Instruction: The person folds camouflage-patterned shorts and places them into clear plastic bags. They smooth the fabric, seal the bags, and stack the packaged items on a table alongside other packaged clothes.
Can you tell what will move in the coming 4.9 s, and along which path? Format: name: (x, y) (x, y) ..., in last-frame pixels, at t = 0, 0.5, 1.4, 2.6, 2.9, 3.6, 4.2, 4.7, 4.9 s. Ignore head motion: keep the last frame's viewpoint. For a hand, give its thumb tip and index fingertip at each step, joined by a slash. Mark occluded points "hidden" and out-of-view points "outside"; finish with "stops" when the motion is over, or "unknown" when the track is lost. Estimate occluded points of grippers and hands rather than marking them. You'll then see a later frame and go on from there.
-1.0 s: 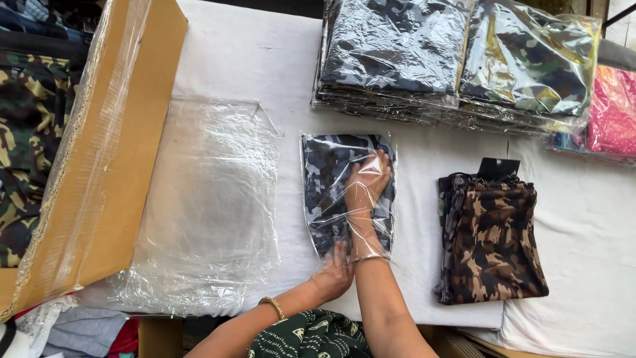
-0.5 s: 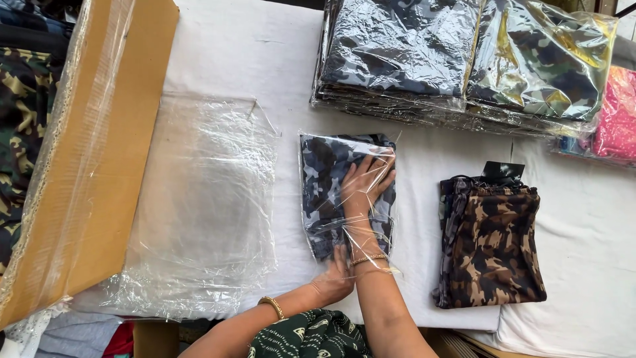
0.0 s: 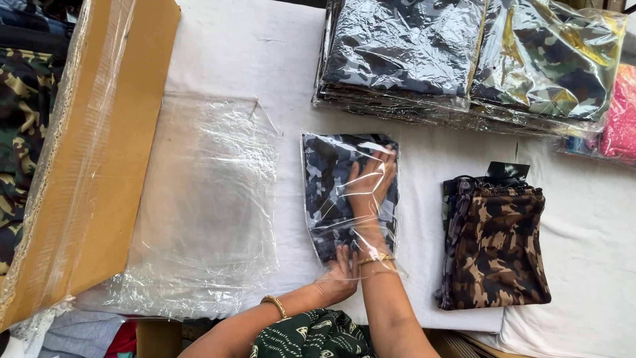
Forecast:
blue camouflage shorts: (349, 195) (352, 193) (347, 192) (345, 197) (340, 201) (348, 207) (354, 209) stops
clear plastic bag: (351, 201) (354, 197) (347, 198) (344, 201) (339, 207) (347, 210) stops
left hand: (349, 272)/(352, 251) (351, 269)/(353, 249) (342, 276)/(347, 255) (321, 225)/(302, 216) (337, 242)/(316, 211) (312, 264)/(330, 246) (342, 277)/(344, 249) (336, 265)/(309, 236) (335, 268)/(310, 241)
right hand: (356, 163)/(382, 147) (363, 150)/(388, 135) (355, 241)/(366, 219) (352, 244)/(357, 223) (347, 247)/(348, 223) (350, 299)/(340, 293) (343, 271)/(339, 256) (332, 213)/(330, 192) (316, 189)/(318, 169)

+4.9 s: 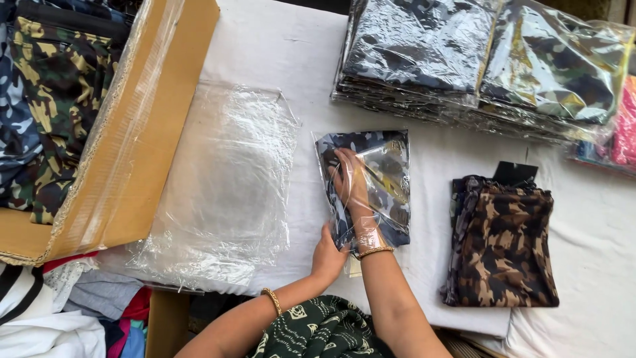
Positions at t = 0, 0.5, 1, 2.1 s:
left hand: (346, 246)/(324, 219) (347, 243)/(338, 227) (348, 242)/(339, 231) (343, 240)/(333, 229)
right hand: (334, 168)/(338, 148) (327, 154)/(332, 154) (318, 163)/(317, 154) (315, 160)/(308, 141)

